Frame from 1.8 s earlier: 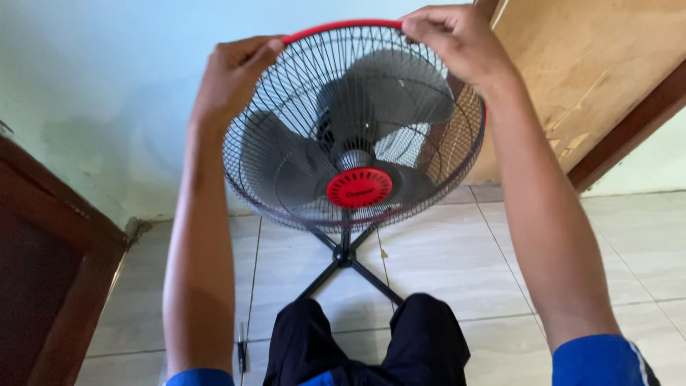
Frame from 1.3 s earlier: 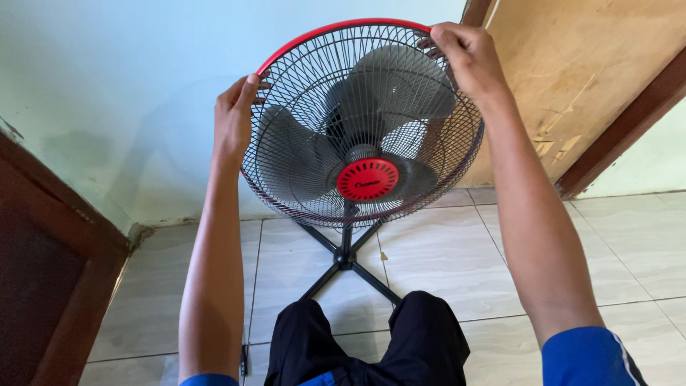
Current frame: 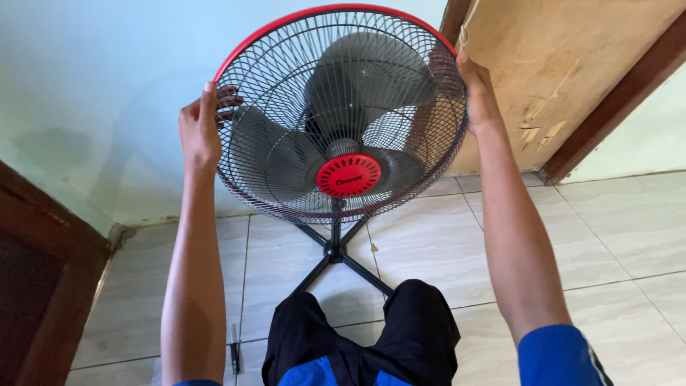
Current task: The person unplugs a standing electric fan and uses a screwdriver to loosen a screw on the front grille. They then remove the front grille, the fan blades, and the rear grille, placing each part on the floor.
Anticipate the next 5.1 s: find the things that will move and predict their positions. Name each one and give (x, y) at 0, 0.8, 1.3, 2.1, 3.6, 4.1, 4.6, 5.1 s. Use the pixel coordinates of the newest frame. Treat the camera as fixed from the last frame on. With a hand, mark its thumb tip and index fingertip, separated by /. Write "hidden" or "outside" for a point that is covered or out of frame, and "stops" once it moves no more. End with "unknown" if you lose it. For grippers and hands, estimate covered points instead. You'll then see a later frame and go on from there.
black wire front grille with red badge: (345, 137) (334, 136) (337, 135) (336, 134) (332, 134) stops
left hand: (205, 81)/(231, 90) (189, 143)/(180, 127) (214, 180)/(228, 167) (252, 208)/(269, 195) (244, 208)/(264, 190) stops
right hand: (466, 53)/(436, 58) (452, 51)/(425, 59) (442, 52)/(423, 51) (349, 18)/(352, 20) (428, 34)/(407, 37) (445, 37)/(422, 45) (455, 51)/(426, 55) (459, 77)/(435, 76)

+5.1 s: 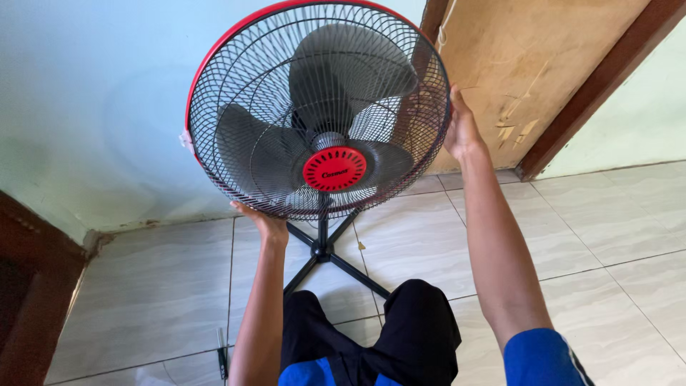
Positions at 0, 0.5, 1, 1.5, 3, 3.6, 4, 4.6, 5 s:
black wire front grille with red badge: (327, 131) (327, 132) (329, 131) (329, 136) (335, 147) (357, 168) (390, 186) (571, 289) outside
left hand: (232, 210)/(249, 189) (231, 209)/(250, 190) (234, 207)/(249, 194) (236, 209)/(251, 192) (238, 211)/(254, 196) (250, 213)/(257, 205) (281, 230)/(276, 220) (451, 247)/(446, 238) (584, 321)/(565, 308)
right hand: (457, 83)/(432, 81) (457, 104)/(430, 102) (456, 109)/(431, 106) (458, 122)/(448, 104) (471, 137)/(450, 142) (476, 172)/(463, 155) (510, 189)/(500, 172) outside outside

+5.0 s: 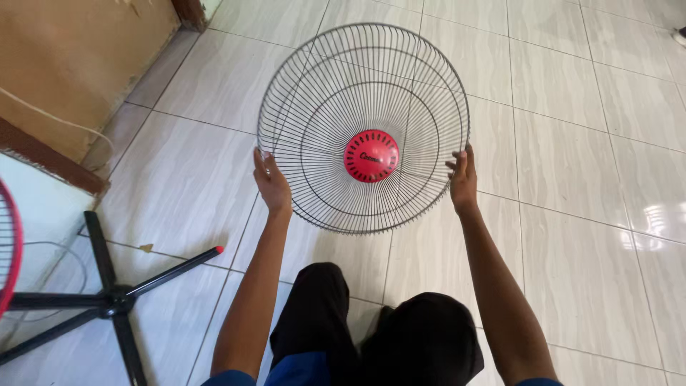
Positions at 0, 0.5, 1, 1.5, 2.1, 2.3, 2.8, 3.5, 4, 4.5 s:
black wire front grille with red badge: (368, 139) (419, 161) (421, 166) stops
left hand: (267, 156)/(257, 151) (357, 151)/(341, 151) (377, 154)/(363, 151) (396, 154)/(392, 138) (417, 174)/(398, 143) (411, 172)/(397, 147) (374, 142)/(372, 134) (90, 318)/(65, 294) outside outside
right hand: (464, 153)/(467, 144) (484, 169)/(498, 169) (472, 169)/(489, 167) (457, 175)/(468, 162) (447, 174)/(472, 163) (446, 169)/(467, 160) (387, 129)/(373, 134) (73, 286)/(28, 309) outside outside

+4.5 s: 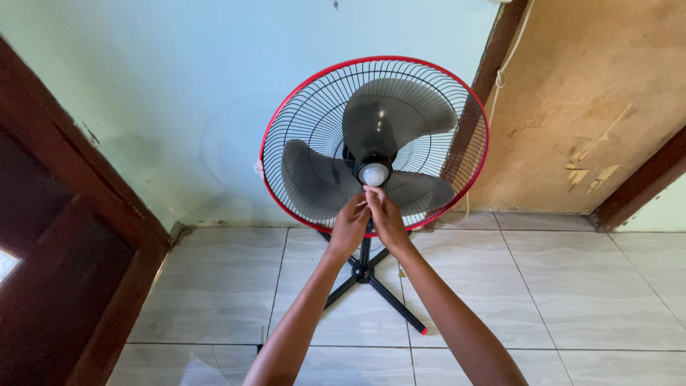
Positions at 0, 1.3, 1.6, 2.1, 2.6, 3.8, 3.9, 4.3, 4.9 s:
dark three-blade fan propeller: (373, 163) (380, 154) (381, 155) (380, 151) (381, 151) (384, 148) (385, 146) (387, 148) (379, 147)
gray blade locking cap: (374, 175) (384, 168) (383, 168) (381, 163) (380, 162) (385, 159) (386, 158) (389, 159) (380, 161)
left hand: (369, 205)/(370, 194) (369, 161)/(362, 168) (367, 160)/(364, 167) (366, 159)/(368, 158) (364, 157)/(363, 161) (366, 152)/(362, 167) (368, 151)/(362, 167) (368, 153)/(368, 160) (357, 163)/(363, 171)
right hand: (369, 193)/(364, 188) (378, 167)/(393, 184) (378, 163)/(391, 185) (377, 161)/(389, 177) (371, 163)/(392, 174) (378, 156)/(390, 174) (379, 154)/(390, 175) (385, 154)/(390, 178) (391, 162)/(379, 173)

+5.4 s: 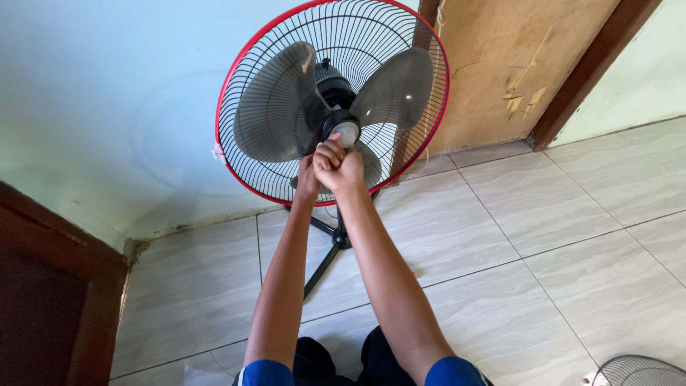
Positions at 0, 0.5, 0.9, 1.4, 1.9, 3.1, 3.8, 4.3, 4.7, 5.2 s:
left hand: (323, 155)/(331, 160) (326, 140)/(328, 158) (326, 141)/(328, 154) (325, 142)/(327, 151) (325, 144)/(326, 155) (325, 142)/(321, 161) (324, 144)/(322, 161) (324, 145)/(325, 147) (326, 142)/(327, 149) (327, 145)/(326, 157)
right hand: (344, 139)/(339, 138) (339, 151)/(365, 135) (339, 148)/(358, 152) (360, 136)/(343, 153) (354, 140)/(360, 161) (351, 134)/(345, 165) (344, 159)/(343, 138) (336, 155)/(352, 140) (359, 136)/(341, 154) (353, 142)/(365, 153)

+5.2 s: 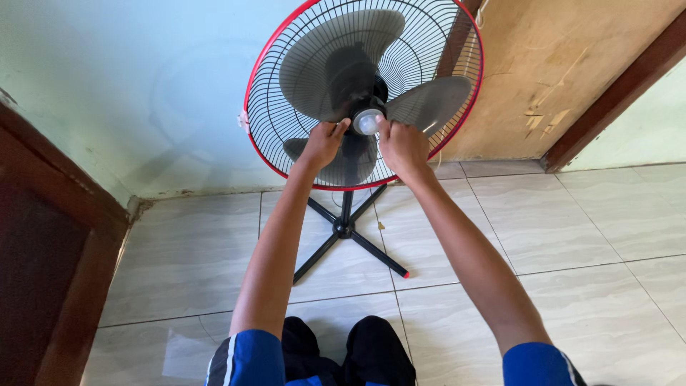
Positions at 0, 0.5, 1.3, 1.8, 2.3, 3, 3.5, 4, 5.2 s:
left hand: (348, 120)/(344, 133) (346, 120)/(347, 122) (347, 119)/(344, 128) (346, 119)/(347, 124) (348, 118)/(347, 121) (350, 121)/(344, 134) (350, 125)/(347, 124) (355, 130)/(348, 118) (358, 129)/(350, 115)
right hand: (375, 119)/(384, 133) (368, 134)/(358, 119) (379, 115)/(361, 144) (367, 134)/(361, 120) (364, 123)/(385, 116) (368, 134)/(387, 125) (371, 124)/(368, 150) (367, 126)/(381, 134) (360, 135)/(387, 131)

